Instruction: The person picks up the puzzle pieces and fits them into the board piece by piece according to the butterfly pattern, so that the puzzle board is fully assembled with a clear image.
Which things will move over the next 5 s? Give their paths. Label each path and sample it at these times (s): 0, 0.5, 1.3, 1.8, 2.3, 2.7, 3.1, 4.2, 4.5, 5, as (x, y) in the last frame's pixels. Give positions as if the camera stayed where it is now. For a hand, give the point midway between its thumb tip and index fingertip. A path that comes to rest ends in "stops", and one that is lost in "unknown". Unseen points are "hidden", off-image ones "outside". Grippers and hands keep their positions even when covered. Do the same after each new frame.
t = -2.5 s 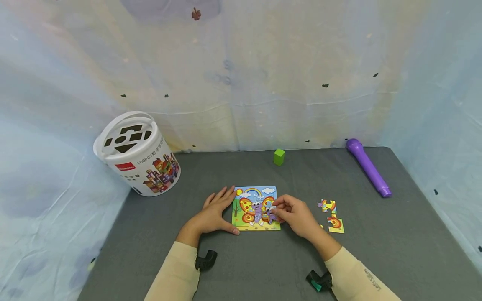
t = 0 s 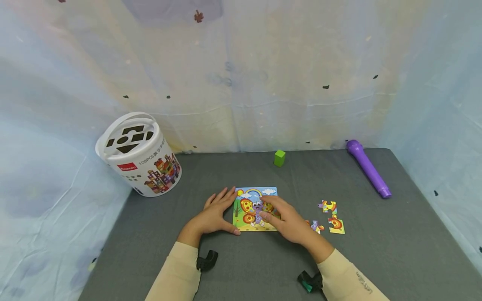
yellow upper wing puzzle piece: (329, 207) (329, 207) (329, 207) (329, 205) (324, 201) (303, 205) (280, 210) (270, 207) stops
right hand: (258, 207) (304, 191) (332, 196) (332, 207) (327, 200) (306, 203) (280, 207) (269, 205) (263, 215) (263, 218)

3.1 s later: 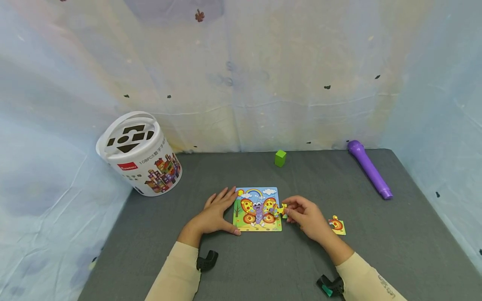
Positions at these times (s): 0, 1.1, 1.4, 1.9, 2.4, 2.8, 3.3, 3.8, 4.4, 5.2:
yellow upper wing puzzle piece: (280, 211) (271, 207) stops
purple and orange butterfly body puzzle piece: (314, 227) (314, 227) (314, 227) (314, 227) (314, 227) (314, 227) (314, 227) (313, 229) (311, 218) (265, 219)
right hand: (281, 207) (270, 205) (263, 215) (263, 218) (282, 199) (312, 194) (328, 199) (312, 229) (312, 215) (269, 219)

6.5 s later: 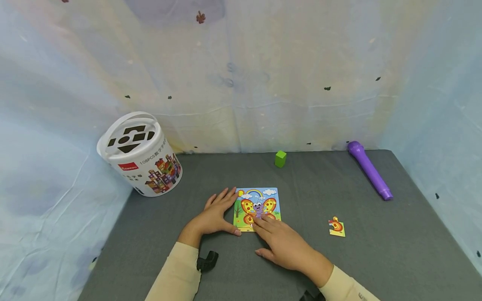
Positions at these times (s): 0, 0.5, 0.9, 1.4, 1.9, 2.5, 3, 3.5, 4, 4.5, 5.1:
orange lower wing corner puzzle piece: (337, 227) (337, 227) (337, 227) (337, 227) (337, 227) (337, 227) (337, 227) (338, 227) (315, 229) (287, 229) (272, 220)
right hand: (251, 240) (251, 239) (250, 240) (250, 240) (265, 222) (333, 201) (337, 208) (332, 225) (310, 226) (285, 227) (272, 216)

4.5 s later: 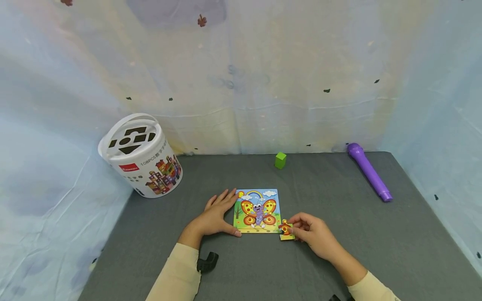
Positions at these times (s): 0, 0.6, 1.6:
orange lower wing corner puzzle piece: (287, 230) (272, 221) (271, 223)
right hand: (285, 228) (272, 218) (261, 236)

